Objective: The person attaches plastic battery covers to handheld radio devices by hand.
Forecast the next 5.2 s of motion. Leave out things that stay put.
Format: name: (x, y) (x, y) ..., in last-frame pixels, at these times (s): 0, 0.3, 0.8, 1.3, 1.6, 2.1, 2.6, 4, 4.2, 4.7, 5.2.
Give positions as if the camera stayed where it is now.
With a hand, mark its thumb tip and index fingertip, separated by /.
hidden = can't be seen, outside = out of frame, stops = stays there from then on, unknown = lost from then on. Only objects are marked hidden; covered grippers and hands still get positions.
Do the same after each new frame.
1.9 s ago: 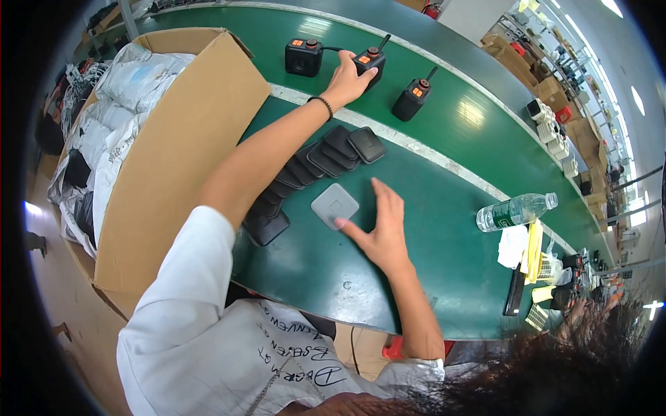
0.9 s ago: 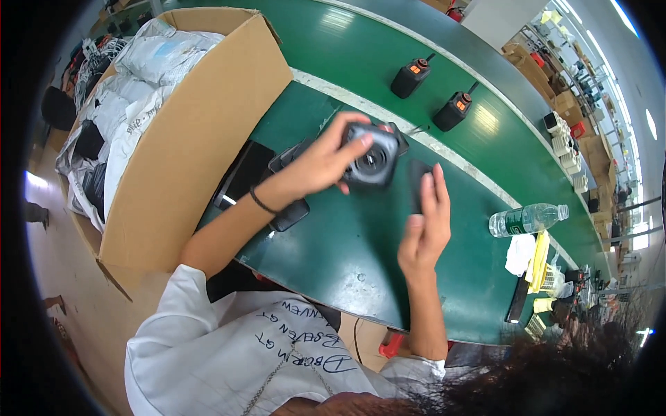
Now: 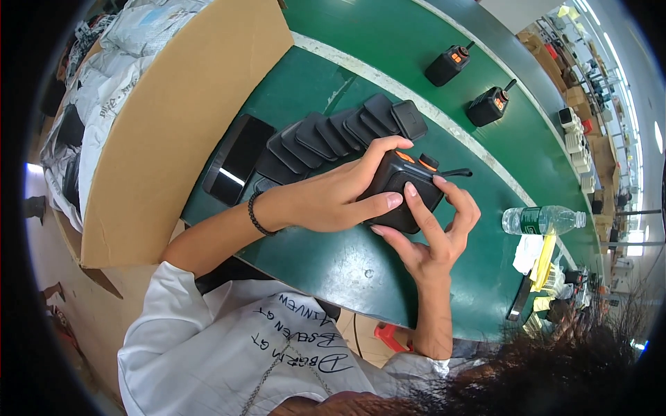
black radio with orange buttons: (404, 189) (412, 192) (411, 193) (404, 194) (406, 196) (431, 162) (435, 53) (466, 82) stops
black radio with orange buttons: hidden hidden hidden hidden hidden outside outside (397, 113) (384, 129) (368, 126) (376, 145)
black square plastic cover: (404, 202) (405, 200) (404, 202) (396, 200) (398, 202) (415, 167) hidden hidden hidden hidden hidden
black square plastic cover: hidden hidden hidden hidden hidden hidden hidden (391, 182) (396, 190) (411, 191) (408, 188)
left hand: (396, 203)/(412, 146) (399, 201)/(415, 147) (396, 203)/(409, 133) (388, 231)/(409, 147) (389, 230)/(409, 157) (405, 152)/(412, 124) (420, 75)/(408, 31) (392, 83)/(375, 68) (370, 115)/(367, 88) (362, 111)/(369, 86) (374, 125)/(383, 95)
right hand: (378, 229)/(410, 190) (403, 220)/(462, 172) (424, 213)/(439, 170) (410, 212)/(436, 174) (431, 194)/(437, 173) (452, 192)/(454, 167) (396, 186)/(416, 168) (389, 210)/(413, 173) (392, 214)/(419, 174) (392, 213)/(421, 169) (422, 196)/(445, 171)

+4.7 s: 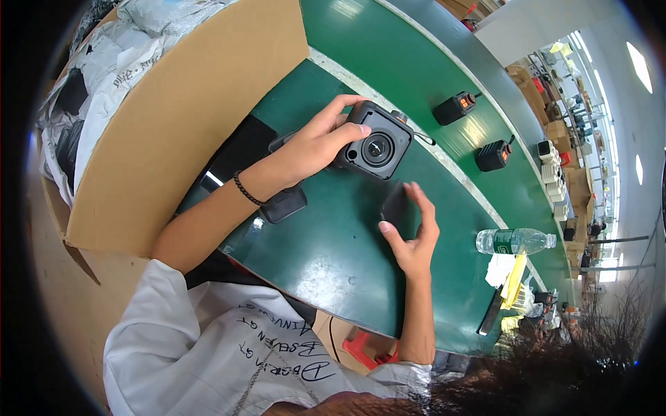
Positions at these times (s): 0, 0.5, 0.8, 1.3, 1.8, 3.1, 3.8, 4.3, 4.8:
black radio with orange buttons: (375, 142) (380, 160) (381, 164) (401, 208) (400, 210) (395, 209) (394, 202) (396, 204) (412, 174)
black square plastic cover: (395, 206) (393, 204) (429, 202) (401, 220) (399, 220) (386, 224) (385, 207) (390, 209) hidden
left hand: (362, 128)/(370, 106) (372, 142)/(381, 116) (373, 149)/(389, 122) (388, 205)/(406, 172) (392, 215)/(408, 175) (385, 207)/(399, 175) (383, 177)/(394, 153) (381, 233)/(404, 164) (368, 189)/(385, 172)
right hand: (376, 226)/(407, 187) (405, 212)/(429, 190) (449, 213)/(465, 202) (430, 224)/(441, 221) (424, 224)/(439, 218) (416, 237)/(422, 196) (394, 226)/(415, 184) (407, 217)/(420, 188) (339, 149)/(333, 130)

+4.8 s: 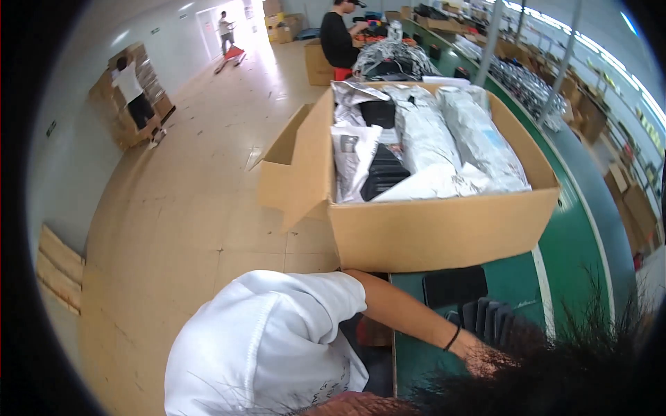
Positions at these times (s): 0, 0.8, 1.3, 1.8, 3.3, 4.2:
black radio with orange buttons: (535, 375) (563, 358) (584, 350) stops
black radio with orange buttons: hidden hidden (558, 232) (563, 240) (510, 385) (506, 391)
black square plastic cover: hidden (483, 388) (483, 384) (500, 386) (501, 393) (493, 395)
left hand: (488, 373)/(509, 370) (548, 375)/(566, 342) (561, 341)/(592, 312) (557, 240)/(570, 228) (522, 368)/(525, 373) (508, 385)/(525, 377)
right hand: (521, 335)/(521, 322) (502, 407)/(524, 411) (474, 392)/(505, 391) (496, 392)/(493, 393) (498, 406)/(516, 402) (490, 408)/(510, 397)

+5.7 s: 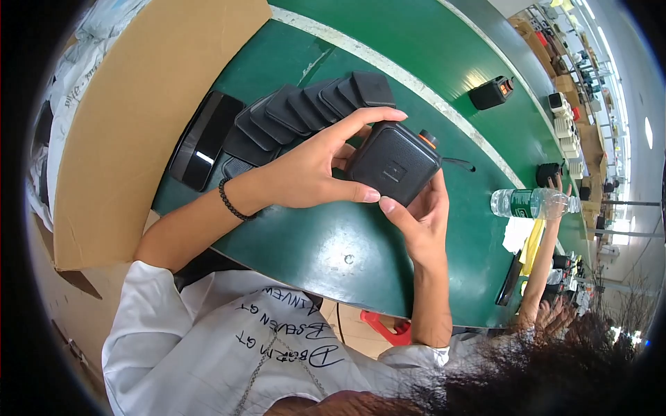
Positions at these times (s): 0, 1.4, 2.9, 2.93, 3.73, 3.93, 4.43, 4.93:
black radio with orange buttons: (394, 163) (407, 13) (503, 106) stops
black radio with orange buttons: hidden outside (344, 89) (351, 103) (368, 148) (373, 158) (378, 167) (376, 178)
black square plastic cover: hidden hidden (438, 161) (441, 163) (387, 180) (381, 180) (378, 182) (372, 193)
left hand: (373, 201)/(400, 117) (419, 23)/outside (373, 109)/(364, 51) (374, 105)/(365, 58) (353, 142)/(375, 120) (354, 150)/(374, 122) (363, 164)/(381, 122) (359, 170)/(382, 132)
right hand: (380, 201)/(416, 144) (401, 166)/(412, 145) (411, 161)/(455, 139) (419, 160)/(455, 144) (400, 187)/(427, 163) (394, 186)/(421, 161) (413, 189)/(427, 156) (399, 208)/(400, 156)

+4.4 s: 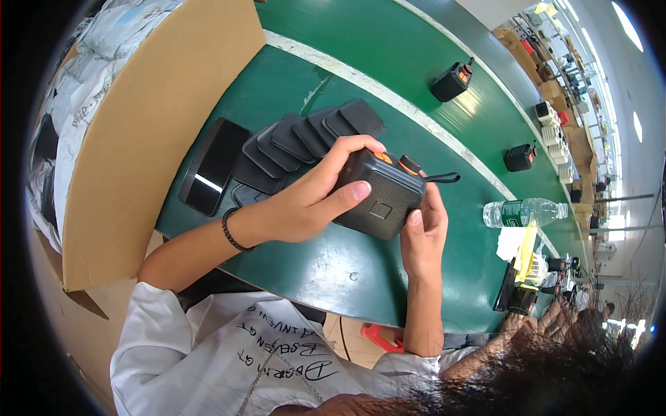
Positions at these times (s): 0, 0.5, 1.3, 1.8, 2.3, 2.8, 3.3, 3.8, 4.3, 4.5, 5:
black radio with orange buttons: (381, 192) (379, 202) (379, 202) (383, 184) (384, 184) (375, 192) (398, 196) (412, 27) (450, 71) stops
black radio with orange buttons: hidden hidden hidden hidden hidden hidden hidden outside outside outside (466, 56)
black square plastic cover: (379, 204) (374, 214) (370, 218) (384, 190) (384, 191) (368, 202) (381, 194) hidden hidden hidden hidden
black square plastic cover: (383, 173) (383, 173) (383, 173) (383, 173) (383, 173) (383, 173) (383, 173) (383, 173) (391, 157) (417, 172) (450, 192)
left hand: (366, 189)/(380, 149) (363, 195)/(381, 159) (358, 205)/(377, 172) (368, 229)/(379, 131) (365, 222)/(381, 127) (367, 177)/(375, 150) (371, 164)/(379, 140) (385, 43)/(366, 21) outside outside (411, 45)/(396, 32)
right hand: (410, 209)/(422, 176) (399, 227)/(397, 178) (402, 224)/(396, 177) (381, 217)/(408, 163) (377, 214)/(408, 162) (404, 198)/(406, 171) (396, 200)/(415, 164) (375, 194)/(409, 162) (381, 180)/(388, 161) (428, 181)/(412, 172) (444, 194)/(449, 184)

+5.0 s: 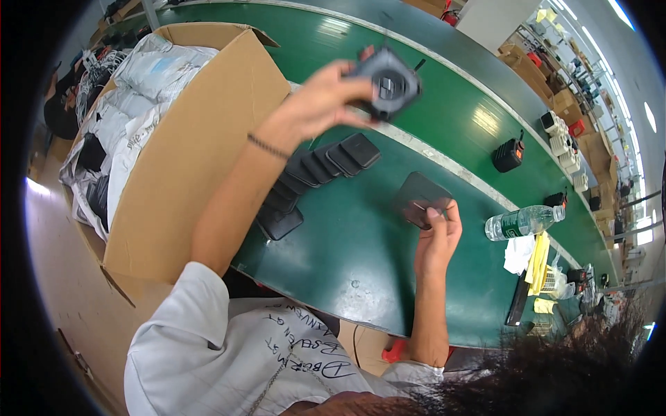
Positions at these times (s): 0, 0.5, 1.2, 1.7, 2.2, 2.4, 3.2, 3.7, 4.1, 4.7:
black radio with orange buttons: (385, 83) (369, 182) (373, 189) (375, 199) (378, 201) (370, 201) (392, 77) (395, 87) stops
black square plastic cover: (423, 201) (380, 202) (374, 199) (376, 208) (376, 212) (369, 213) hidden hidden hidden hidden
left hand: (371, 82)/(366, 72) (362, 170)/(374, 151) (369, 187)/(384, 157) (371, 222)/(383, 160) (370, 238)/(387, 167) (370, 206)/(383, 170) (399, 78)/(375, 60) (349, 166)/(348, 133) (345, 176)/(346, 148) (342, 177)/(344, 149)
right hand: (426, 205)/(432, 196) (400, 209)/(418, 191) (399, 208)/(421, 188) (400, 213)/(405, 194) (407, 205)/(403, 193) (400, 207)/(399, 193) (373, 206)/(393, 186) (364, 215)/(378, 195) (367, 217)/(373, 202) (366, 218)/(371, 204)

